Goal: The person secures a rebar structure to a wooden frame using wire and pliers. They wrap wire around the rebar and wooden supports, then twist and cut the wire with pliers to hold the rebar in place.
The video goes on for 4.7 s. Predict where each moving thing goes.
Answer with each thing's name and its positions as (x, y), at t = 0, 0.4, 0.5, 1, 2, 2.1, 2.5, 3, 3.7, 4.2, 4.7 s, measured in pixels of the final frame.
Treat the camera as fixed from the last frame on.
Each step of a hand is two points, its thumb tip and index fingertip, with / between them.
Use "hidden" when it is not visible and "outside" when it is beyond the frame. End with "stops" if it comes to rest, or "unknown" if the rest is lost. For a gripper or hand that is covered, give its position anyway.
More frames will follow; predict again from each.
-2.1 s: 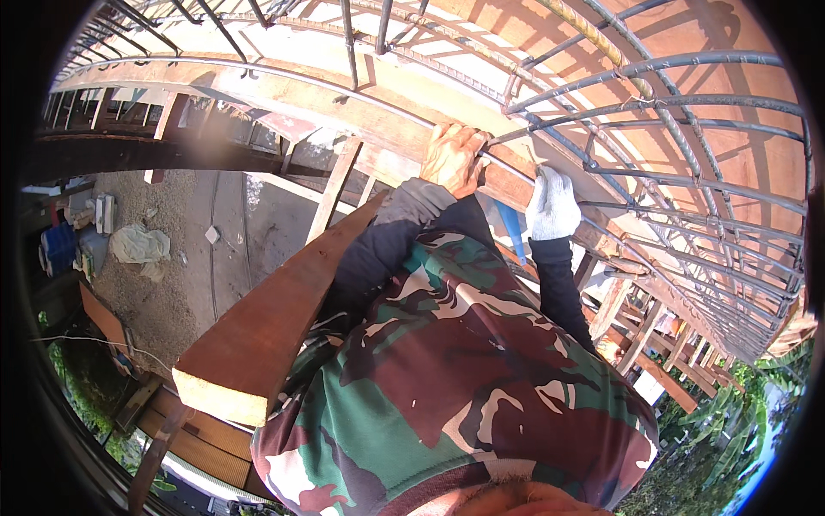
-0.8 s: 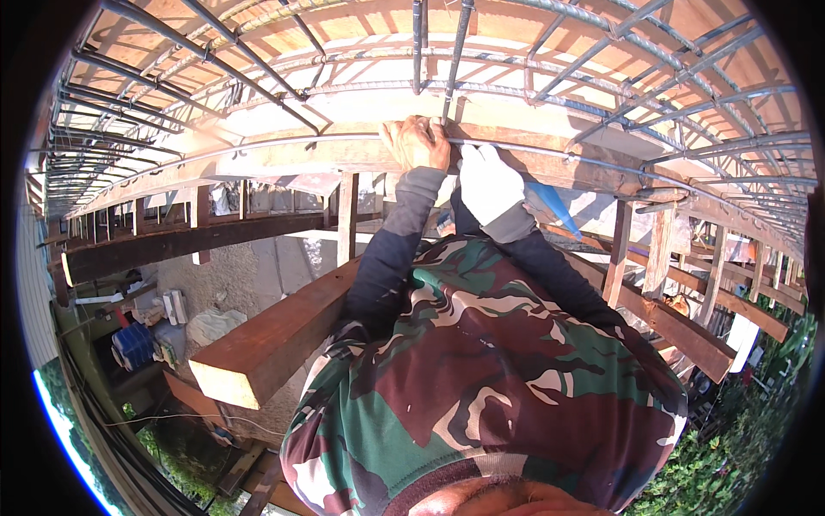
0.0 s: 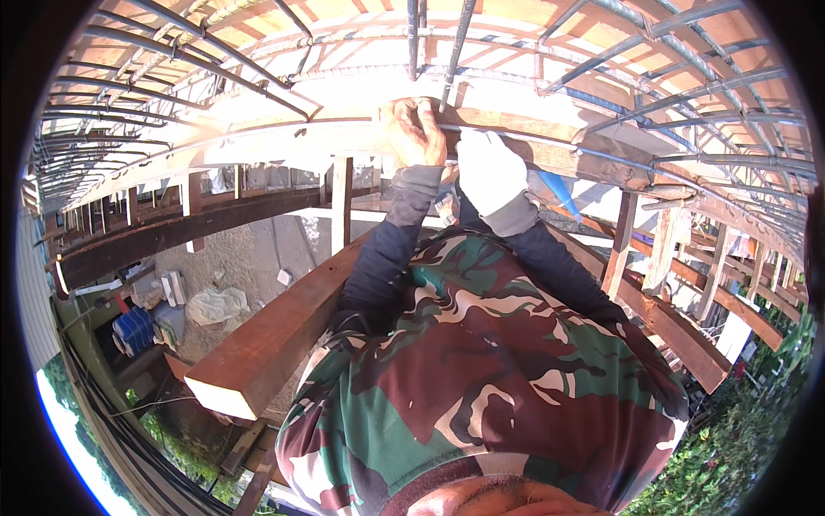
metal pincer pliers: (670, 192) (670, 192) (670, 192) (670, 192) (670, 192) (670, 192) (670, 192) (670, 192) (670, 192) (664, 190) (654, 240)
thin tie wire: hidden hidden (439, 127) (437, 131) (448, 129) (448, 128) (447, 132) (441, 153) (439, 119) (433, 125) (439, 126)
left hand: (425, 103)/(421, 104) (416, 116)/(418, 113) (415, 113)/(420, 109) (422, 119)/(413, 106) (449, 134)/(449, 113) (450, 133)/(450, 113) (444, 134)/(444, 124) (422, 144)/(424, 148) (428, 123)/(431, 137) (433, 126)/(441, 132) (436, 131)/(449, 134)
right hand: (467, 157)/(463, 137) (449, 162)/(451, 136) (462, 159)/(457, 139) (460, 161)/(455, 144) (470, 128)/(467, 124) (472, 125)/(468, 122) (474, 148)/(471, 135) (456, 182)/(448, 178) (552, 191)/(559, 189) (655, 181)/(645, 184) (621, 237)/(629, 242)

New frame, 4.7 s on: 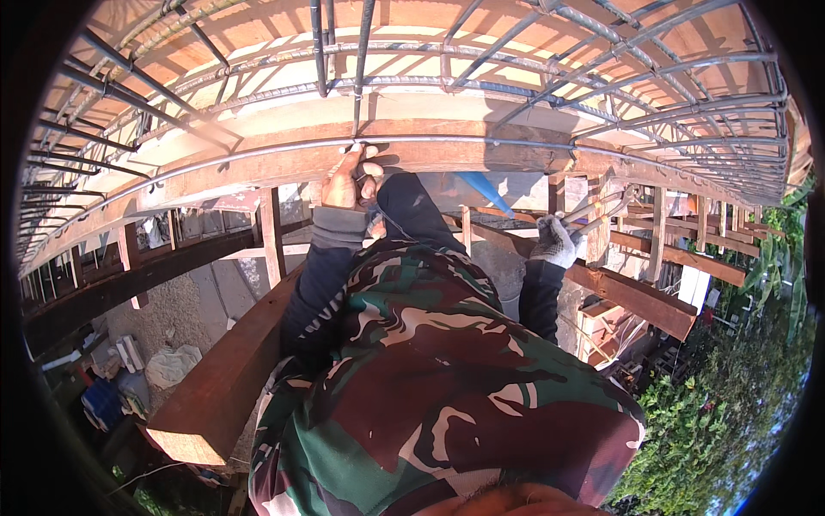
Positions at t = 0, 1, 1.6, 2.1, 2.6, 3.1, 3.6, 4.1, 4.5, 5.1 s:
metal pincer pliers: (589, 214) (431, 181) (413, 188) (407, 191) (418, 183) (422, 170) (417, 182) (436, 167) (430, 161) (415, 202)
left hand: (354, 147)/(368, 149) (372, 151)/(379, 150) (368, 154)/(385, 151) (352, 152)/(382, 160) (405, 135)/(414, 158) (430, 174)/(430, 168) (429, 183)/(448, 154) (446, 169)/(449, 158) (454, 166)/(457, 154) (430, 199)/(432, 188)
right hand: (556, 219)/(564, 222) (457, 236)/(462, 195) (457, 222)/(442, 187) (428, 219)/(422, 212) (441, 212)/(441, 189) (448, 194)/(459, 166) (446, 203)/(436, 212) (450, 213)/(461, 172) (464, 181)/(470, 161) (443, 224)/(428, 248)

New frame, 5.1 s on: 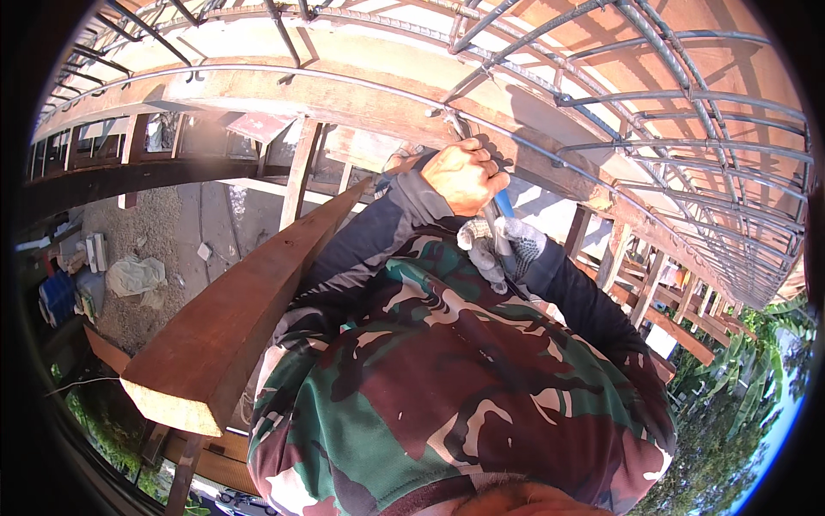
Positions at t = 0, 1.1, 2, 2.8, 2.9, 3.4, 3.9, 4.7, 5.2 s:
metal pincer pliers: (485, 191) (486, 182) (490, 168) (464, 156) (448, 158) (424, 159) (528, 113) (398, 81) (377, 78)
thin tie wire: (441, 111) (441, 111) (441, 111) (420, 108) (403, 113) (387, 108) (325, 106) (292, 110) (280, 113)
left hand: (488, 193)/(495, 184) (494, 188)/(510, 178) (492, 192)/(499, 188) (425, 122)/(443, 111) (414, 126)/(429, 119) (381, 112)/(392, 114) (328, 109)/(333, 112) (283, 109)/(297, 119) (280, 108)/(292, 124)
right hand: (505, 222)/(474, 239) (508, 203)/(489, 224) (483, 221)/(489, 207) (498, 205)/(466, 215) (480, 203)/(450, 212) (414, 210)/(416, 161) (492, 171)/(485, 118) (369, 107)/(377, 66) (367, 107)/(370, 71)

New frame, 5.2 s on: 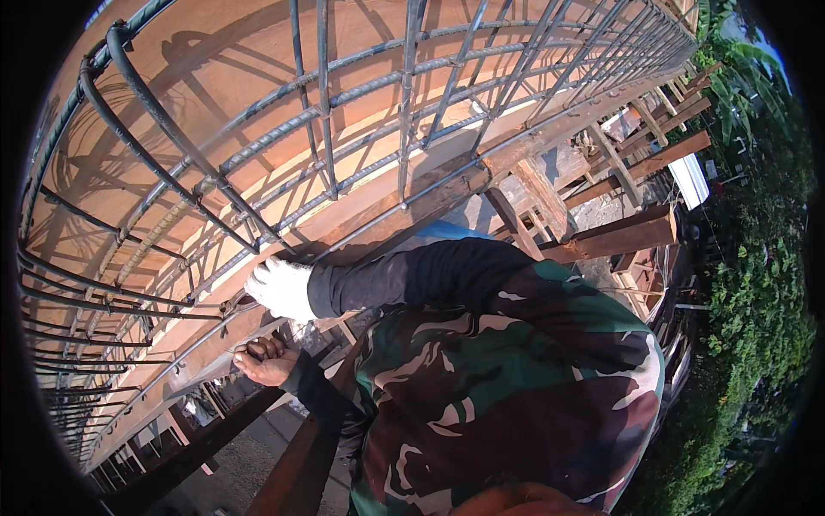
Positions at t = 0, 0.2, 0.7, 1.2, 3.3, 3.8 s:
thin tie wire: (236, 353) (247, 332) hidden hidden hidden hidden
left hand: (233, 351)/(248, 353) (239, 336)/(253, 334) (274, 322)/(281, 314) (367, 396)/(356, 386) (179, 482)/(166, 470) (118, 492)/(120, 483)

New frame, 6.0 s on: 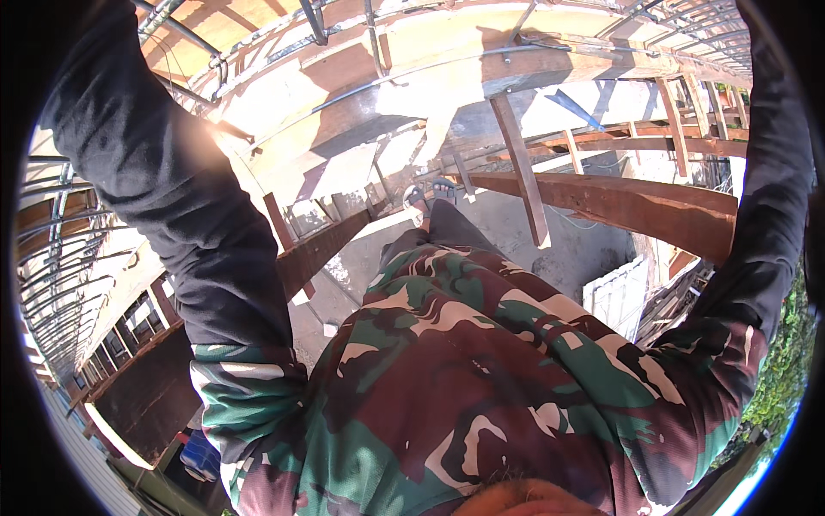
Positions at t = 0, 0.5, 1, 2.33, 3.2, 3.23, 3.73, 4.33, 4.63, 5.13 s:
long thin tie wire: hidden hidden hidden (486, 72) (516, 188) (519, 192) (517, 153) (476, 100) (484, 111) (491, 121)

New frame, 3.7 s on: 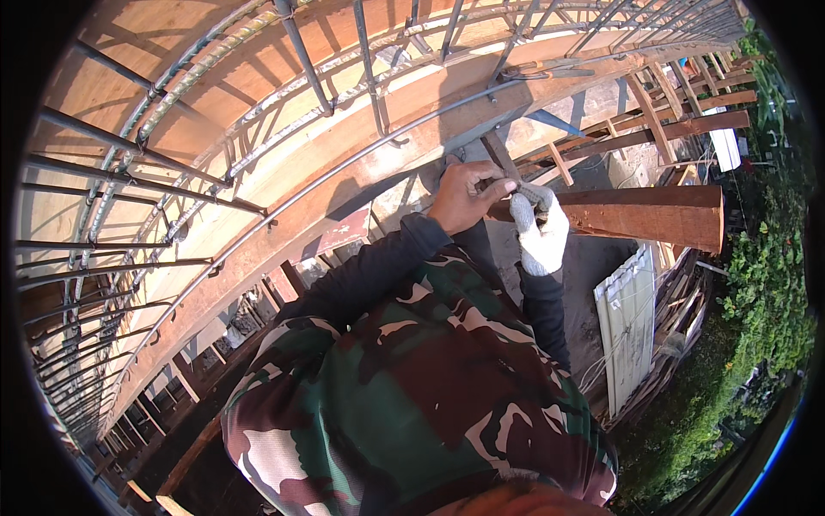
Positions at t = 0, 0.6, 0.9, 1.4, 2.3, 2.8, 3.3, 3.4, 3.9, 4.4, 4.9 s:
long thin tie wire: (518, 191) (474, 150) (483, 159) (491, 167) (524, 181) (520, 141) (394, 148) (389, 146) (387, 146) (400, 164) (383, 169)
left hand: (508, 186)/(504, 187) (463, 153)/(461, 146) (467, 174)/(457, 167) (463, 188)/(457, 176) (360, 167)/(355, 163) (377, 170)/(369, 152) (375, 172)/(363, 137) (368, 177)/(360, 139) (366, 170)/(364, 163) (388, 145)/(379, 148) (372, 154)/(381, 143)
right hand: (517, 199)/(520, 187) (492, 163)/(488, 152) (479, 162)/(476, 151) (480, 165)/(482, 155) (449, 134)/(452, 123) (444, 137)/(440, 114) (415, 144)/(409, 128) (410, 145)/(404, 126) (405, 148)/(405, 125) (400, 177)/(406, 170) (387, 184)/(389, 177)

